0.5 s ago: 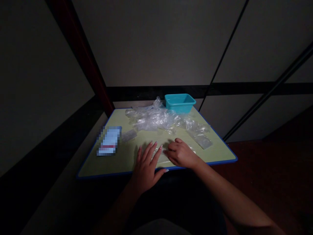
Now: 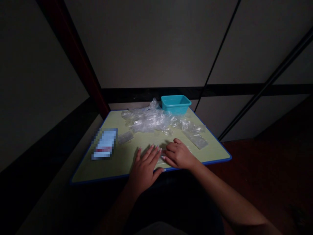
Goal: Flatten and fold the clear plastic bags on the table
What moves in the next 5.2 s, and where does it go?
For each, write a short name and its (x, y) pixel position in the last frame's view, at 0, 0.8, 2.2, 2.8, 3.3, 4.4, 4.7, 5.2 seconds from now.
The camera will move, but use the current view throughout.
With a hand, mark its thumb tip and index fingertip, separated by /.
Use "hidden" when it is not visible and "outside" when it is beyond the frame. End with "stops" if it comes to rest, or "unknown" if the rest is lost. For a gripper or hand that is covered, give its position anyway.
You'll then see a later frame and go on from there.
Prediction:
flattened clear plastic bag: (162, 155) (169, 155) (170, 154) (169, 153) (170, 152) (170, 153) (170, 152) (166, 151)
right hand: (163, 157)/(167, 156) (182, 163)/(178, 158) (185, 152)/(185, 146) (180, 145)/(181, 147) (181, 144)/(183, 146) (184, 146)/(180, 143) (186, 150)/(179, 138) (159, 158)/(159, 145)

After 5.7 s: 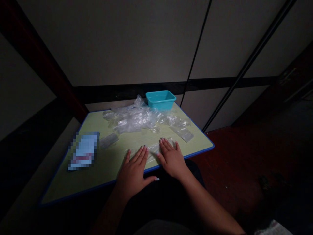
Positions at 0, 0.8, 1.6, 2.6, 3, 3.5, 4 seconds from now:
left hand: (155, 175)/(150, 151) (154, 174)/(150, 151) (153, 173)/(149, 150) (152, 171)/(149, 150) (153, 171)/(149, 150) (153, 171)/(151, 151) (177, 176)/(164, 145)
right hand: (156, 153)/(159, 141) (146, 161)/(147, 145) (165, 146)/(170, 134) (159, 150)/(159, 138) (163, 147)/(163, 137) (163, 147)/(163, 136) (169, 145)/(165, 135)

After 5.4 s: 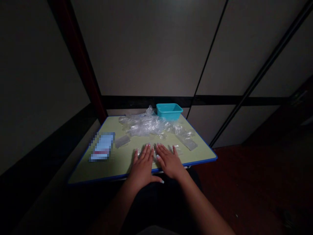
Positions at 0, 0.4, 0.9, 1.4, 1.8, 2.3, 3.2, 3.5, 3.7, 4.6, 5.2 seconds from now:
right hand: (158, 158)/(156, 147) (171, 152)/(168, 144) (175, 152)/(175, 143) (175, 153)/(175, 145) (178, 156)/(175, 151) (176, 155)/(174, 150) (171, 157)/(168, 145) (168, 157)/(167, 145) (169, 156)/(171, 146) (151, 172)/(153, 150) (168, 166)/(174, 141)

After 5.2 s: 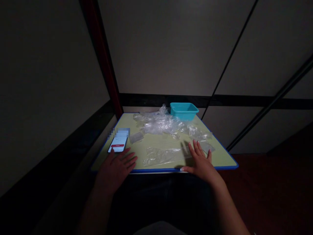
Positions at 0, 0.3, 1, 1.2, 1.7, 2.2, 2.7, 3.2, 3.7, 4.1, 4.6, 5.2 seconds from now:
left hand: (116, 150)/(130, 148) (127, 142)/(138, 144) (145, 140)/(145, 142) (138, 137)/(142, 141) (144, 137)/(150, 141) (141, 135)/(144, 136) (136, 134)/(144, 135) (143, 135)/(149, 136) (150, 142)/(151, 144) (154, 142)/(154, 146) (149, 141)/(149, 144) (126, 143)/(135, 144)
right hand: (180, 166)/(188, 142) (160, 180)/(165, 148) unknown

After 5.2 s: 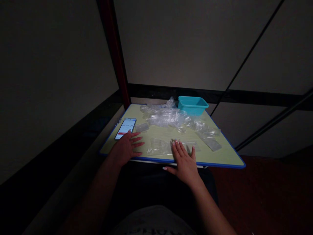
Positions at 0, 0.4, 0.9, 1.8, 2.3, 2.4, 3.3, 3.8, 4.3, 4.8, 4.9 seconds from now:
left hand: (131, 131)/(140, 133) (141, 130)/(150, 134) (152, 140)/(156, 146) (155, 136)/(156, 138) (138, 130)/(146, 133) (141, 129)/(149, 133) (152, 134)/(155, 140) (150, 135)/(155, 140) (151, 135)/(155, 140) (151, 134)/(157, 140) (152, 132)/(157, 138)

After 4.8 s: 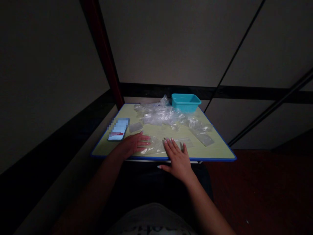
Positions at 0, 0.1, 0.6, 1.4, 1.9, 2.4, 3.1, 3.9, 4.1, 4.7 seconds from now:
left hand: (144, 133)/(150, 138) (145, 131)/(151, 137) (147, 128)/(153, 134) (129, 135)/(134, 134) (121, 139)/(132, 138) (120, 139)/(131, 139) (132, 141)/(141, 141) (149, 139)/(157, 134) (145, 138)/(152, 132) (143, 138)/(146, 133)
right hand: (161, 164)/(164, 141) (161, 164)/(164, 141) (160, 162)/(165, 141) (150, 160)/(159, 142) (141, 169)/(142, 156) (140, 163)/(146, 149) (152, 155)/(160, 137) (158, 155)/(168, 135) (158, 157)/(168, 136) (166, 151)/(168, 135)

